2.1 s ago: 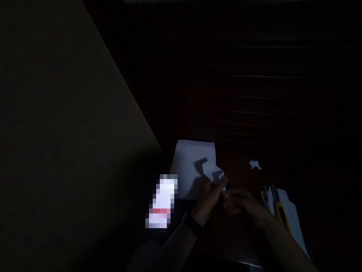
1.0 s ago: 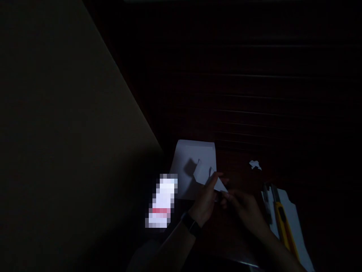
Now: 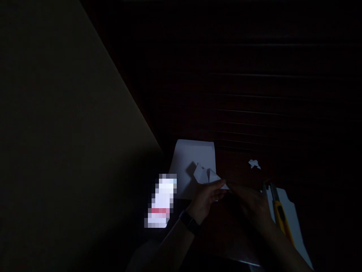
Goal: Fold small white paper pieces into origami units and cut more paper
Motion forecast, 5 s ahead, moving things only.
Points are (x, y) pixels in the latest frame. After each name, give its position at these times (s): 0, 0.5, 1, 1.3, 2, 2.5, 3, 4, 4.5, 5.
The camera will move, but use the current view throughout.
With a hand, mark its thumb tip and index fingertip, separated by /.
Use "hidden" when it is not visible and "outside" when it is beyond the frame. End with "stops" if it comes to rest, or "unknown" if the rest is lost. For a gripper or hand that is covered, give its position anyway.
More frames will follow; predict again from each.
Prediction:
folded white origami paper: (208, 176) (210, 177) (213, 178) (214, 178) (216, 178) (216, 177) (228, 186) (234, 184) stops
left hand: (223, 183)/(225, 182) (223, 180)/(227, 185) (224, 183)/(228, 189) (224, 183)/(227, 190) (226, 183)/(228, 190) (226, 184)/(227, 193) (237, 199)/(235, 201) (231, 188)/(231, 196) (229, 186)/(228, 195) (229, 187)/(228, 197)
right hand: (240, 198)/(229, 188) (237, 189)/(233, 186) (237, 186)/(235, 184) (238, 186)/(238, 184) (236, 184)/(234, 190) (238, 185)/(236, 195) (232, 195)/(229, 185) (235, 187)/(234, 187) (235, 186)/(236, 189) (240, 183)/(240, 190)

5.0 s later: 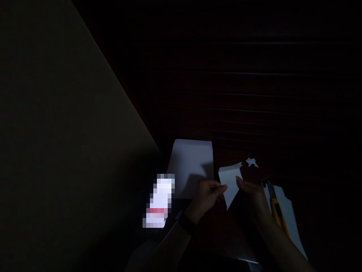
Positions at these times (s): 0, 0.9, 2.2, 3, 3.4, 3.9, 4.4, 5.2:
folded white origami paper: (230, 183) (224, 172) (221, 169) (222, 170) (223, 170) (223, 174) (229, 184) (218, 174)
left hand: (227, 185)/(226, 195) (221, 179)/(222, 188) (219, 176)/(219, 189) (226, 182)/(227, 193) (226, 183)/(225, 191) (222, 181)/(222, 191) (229, 188)/(227, 196) (221, 181)/(224, 181)
right hand: (238, 181)/(238, 188) (227, 189)/(230, 197) (224, 190)/(225, 201) (226, 191)/(224, 198) (224, 194)/(224, 200) (228, 191)/(228, 193) (234, 180)/(236, 191) (225, 188)/(227, 196)

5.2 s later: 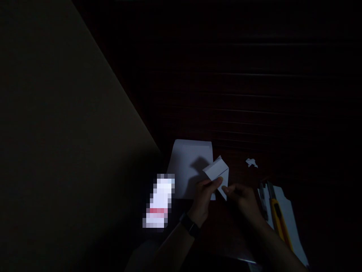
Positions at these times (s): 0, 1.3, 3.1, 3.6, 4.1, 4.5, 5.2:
folded white origami paper: (218, 175) (206, 177) (231, 181) (229, 180) (223, 192) (227, 192) (222, 181)
left hand: (221, 181)/(223, 181) (214, 177)/(213, 174) (233, 195)/(234, 201) (231, 193)/(232, 199) (219, 180)/(222, 181) (225, 185)/(232, 181) (214, 173)/(213, 176)
right hand: (225, 188)/(227, 196) (217, 199)/(219, 206) (234, 181)/(239, 188) (237, 177)/(234, 175) (228, 185)/(227, 178) (234, 190)/(231, 181) (232, 188)/(228, 183)

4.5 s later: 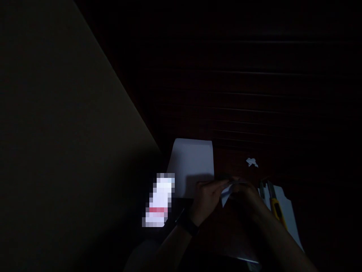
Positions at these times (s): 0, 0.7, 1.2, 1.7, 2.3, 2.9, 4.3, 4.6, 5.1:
folded white origami paper: (227, 192) (222, 181) (225, 186) (219, 185) (220, 175) (215, 173) (236, 199) (238, 202) (240, 205)
left hand: (226, 185)/(232, 180) (214, 173)/(213, 175) (221, 186)/(220, 183) (215, 181)/(220, 180) (226, 186)/(225, 181) (223, 183)/(221, 181) (220, 179)/(222, 186) (219, 182)/(222, 187) (216, 185)/(221, 181)
right hand: (234, 190)/(231, 181) (232, 188)/(228, 183) (236, 188)/(232, 179) (240, 187)/(236, 181) (231, 185)/(232, 177) (242, 181)/(244, 173) (231, 189)/(227, 185) (236, 191)/(227, 186) (240, 192)/(231, 183)

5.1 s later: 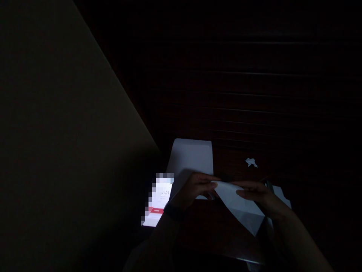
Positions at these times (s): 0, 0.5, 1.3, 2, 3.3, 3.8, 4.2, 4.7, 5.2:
folded white origami paper: (240, 205) (229, 192) (228, 192) (225, 190) (223, 194) (223, 198) stops
left hand: (216, 185)/(221, 181) (216, 174)/(216, 175) (221, 179)/(218, 178) (217, 176)/(216, 178) (226, 191)/(224, 181) (227, 190)/(227, 184) (228, 188)/(228, 185) stops
right hand: (241, 193)/(231, 183) (233, 182)/(227, 177) (232, 180)/(230, 179) (232, 182)/(227, 176) (234, 182)/(236, 185) (232, 185)/(232, 186) (232, 185)/(232, 187) (232, 182)/(233, 189) (234, 181)/(234, 176)

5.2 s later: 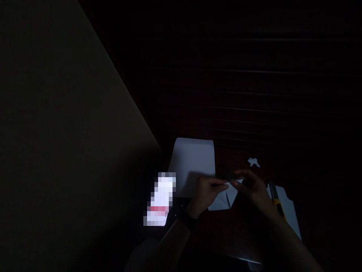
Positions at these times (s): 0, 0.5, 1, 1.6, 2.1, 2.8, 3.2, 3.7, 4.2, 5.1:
right hand: (235, 181)/(236, 175) (240, 182)/(239, 176) (239, 180)/(239, 177) (239, 180)/(238, 175) (238, 181)/(237, 179) (236, 182)/(235, 179) (237, 180)/(236, 181) (237, 179)/(237, 180) (232, 180)/(239, 190) (230, 181)/(231, 187)

